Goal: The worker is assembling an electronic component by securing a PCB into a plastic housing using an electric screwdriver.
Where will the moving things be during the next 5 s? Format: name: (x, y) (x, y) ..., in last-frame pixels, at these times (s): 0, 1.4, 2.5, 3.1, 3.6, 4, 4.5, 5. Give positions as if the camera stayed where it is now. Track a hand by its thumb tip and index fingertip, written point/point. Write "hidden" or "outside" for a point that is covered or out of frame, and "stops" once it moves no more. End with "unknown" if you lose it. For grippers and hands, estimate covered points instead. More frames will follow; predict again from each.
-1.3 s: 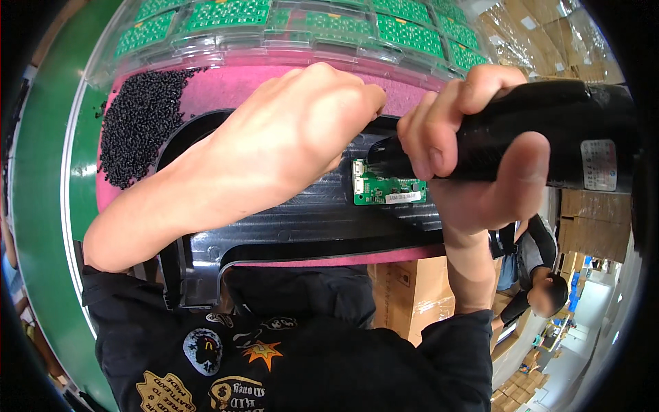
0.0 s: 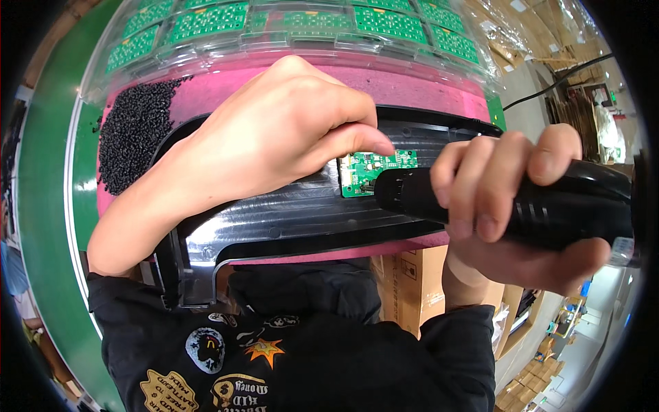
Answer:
black electric screwdriver: (510, 201) (493, 204) (529, 166) (499, 121) (465, 101) stops
black plastic housing: (319, 206) (319, 206) (319, 206) (319, 206) (331, 184) hidden (22, 201) (24, 241)
green circuit board: (373, 171) (373, 171) (373, 171) (373, 171) (380, 174) hidden hidden (19, 256)
left hand: (368, 146)/(361, 134) (356, 174)/(358, 159) (371, 145)/(353, 42) (297, 85)/(315, 55) (200, 133)/(192, 119) (32, 258)/(19, 245) (19, 251)/(26, 239) (39, 163)/(28, 145)
right hand: (593, 307)/(565, 169) (602, 326)/(606, 211) (591, 180)/(521, 126) (541, 86)/(524, 87) (564, 213)/(575, 203) (480, 190)/(494, 187) (449, 187)/(460, 174) (449, 183)/(456, 172)

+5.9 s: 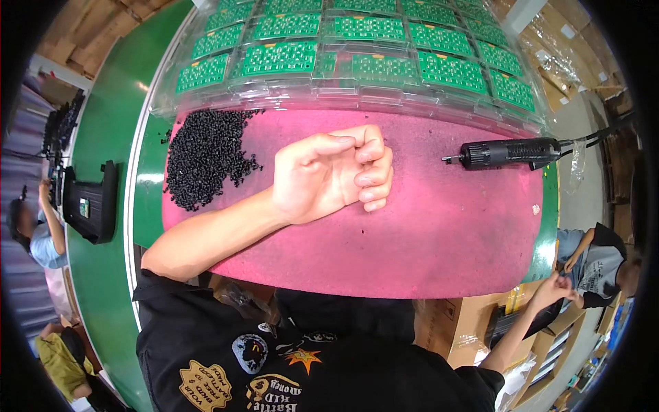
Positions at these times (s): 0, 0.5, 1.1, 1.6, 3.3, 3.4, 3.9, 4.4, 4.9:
black plastic housing: (520, 321) (534, 321) (597, 262) (453, 187) (384, 226) stops
green circuit board: hidden hidden hidden hidden (509, 189) (483, 222) (444, 227) stops
left hand: (346, 130)/(348, 158) (351, 127)/(363, 162) (402, 319)/(410, 305) (418, 295)/(447, 291) (434, 234)/(462, 150) (410, 236)/(451, 181) (396, 241)/(422, 200) (396, 241)/(420, 199) (288, 136)/(290, 119)
right hand: (558, 271)/(564, 276) (516, 308)/(520, 323) (537, 321)/(540, 321) (540, 313)/(539, 311) (526, 214)/(541, 134) (498, 270)/(531, 184) (467, 250)/(478, 208) (466, 246)/(476, 206) (546, 202)/(565, 175)

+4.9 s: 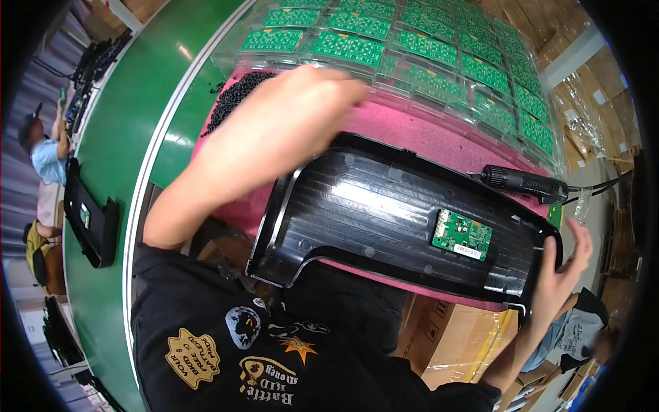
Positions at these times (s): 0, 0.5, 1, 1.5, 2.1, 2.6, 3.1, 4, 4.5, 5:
black electric screwdriver: (523, 183) (531, 164) (586, 189) (589, 268) (584, 284) (577, 283) (580, 267) (581, 232) (579, 235) (566, 268)
left hand: (343, 115)/(349, 100) (284, 124)/(297, 114) (419, 132)/(430, 120) (485, 222)/(491, 214) (462, 250)/(471, 225) (462, 247)/(491, 227) (482, 200)/(480, 187) (414, 239)/(434, 230) (407, 231)/(432, 225) (458, 236)/(464, 219)
right hand: (552, 239)/(573, 218) (563, 166)/(581, 154) unknown

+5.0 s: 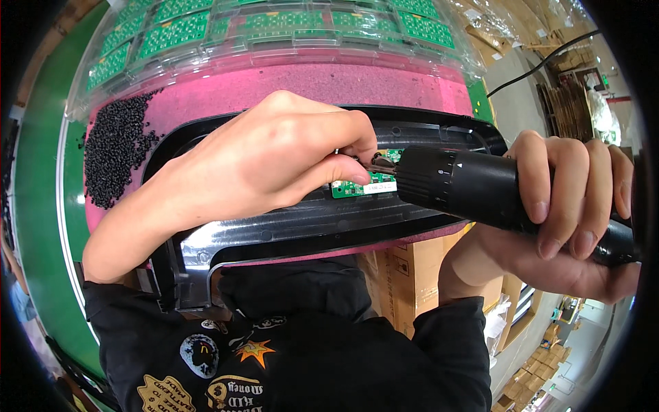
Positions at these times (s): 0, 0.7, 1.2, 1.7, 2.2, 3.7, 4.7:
black electric screwdriver: (505, 194) (497, 127) (479, 91) (491, 183) (497, 194) (489, 183) (492, 218)
left hand: (353, 178)/(352, 155) (344, 120)/(323, 115) (322, 130)/(337, 120) (342, 164)/(340, 135) (344, 167)/(353, 144) (337, 144)/(329, 130) (341, 187)/(343, 166)
right hand: (619, 283)/(616, 212) (606, 164)/(470, 63) (578, 117)/(397, 43) unknown

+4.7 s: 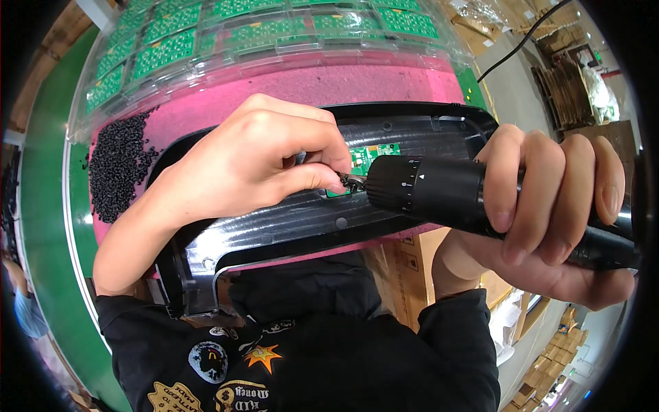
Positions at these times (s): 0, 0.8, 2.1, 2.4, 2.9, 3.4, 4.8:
black electric screwdriver: (484, 201) (522, 156) (512, 138) (470, 73) (426, 75) stops
black plastic housing: (319, 206) (319, 206) (319, 206) (319, 206) (334, 172) hidden (49, 289)
green circuit board: (362, 165) (362, 165) (362, 165) (362, 165) (358, 164) hidden (47, 313)
black plastic housing: hidden hidden (519, 242) (519, 242) (519, 242) (495, 253) (379, 192)
left hand: (332, 185)/(331, 164) (301, 122)/(291, 87) (306, 124)/(319, 90) (275, 124)/(282, 78) (178, 148)/(185, 127) unknown
right hand: (601, 314)/(601, 192) (601, 181)/(524, 109) (597, 164)/(501, 99) (515, 41)/(491, 39) (573, 190)/(553, 202) (462, 244)/(468, 246) (458, 227)/(465, 219)

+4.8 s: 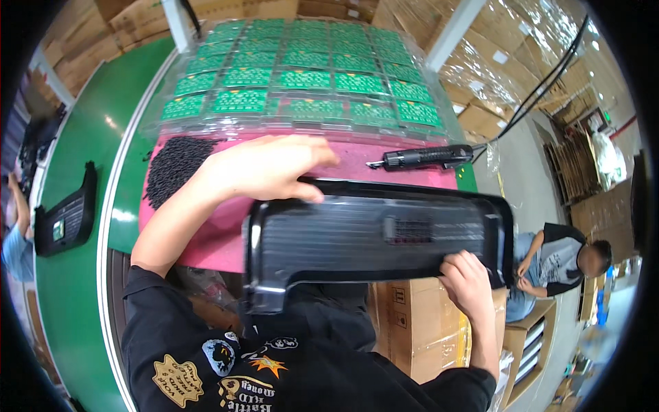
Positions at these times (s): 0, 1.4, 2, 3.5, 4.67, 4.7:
black electric screwdriver: (425, 158) (425, 158) (425, 158) (432, 142) (421, 189) (421, 189)
black plastic housing: (376, 235) (315, 233) stops
green circuit board: hidden (373, 135) (359, 209) (354, 203) stops
left hand: (319, 200)/(332, 160) (335, 182)/(350, 120) (319, 233)/(336, 196) (324, 164)/(321, 158) (331, 228)/(335, 213) (329, 226)/(334, 212)
right hand: (441, 279)/(446, 272) (391, 148)/(409, 90) (382, 239)/(387, 202) (476, 119)/(501, 123) (525, 239)/(472, 166) (523, 241)/(468, 166)

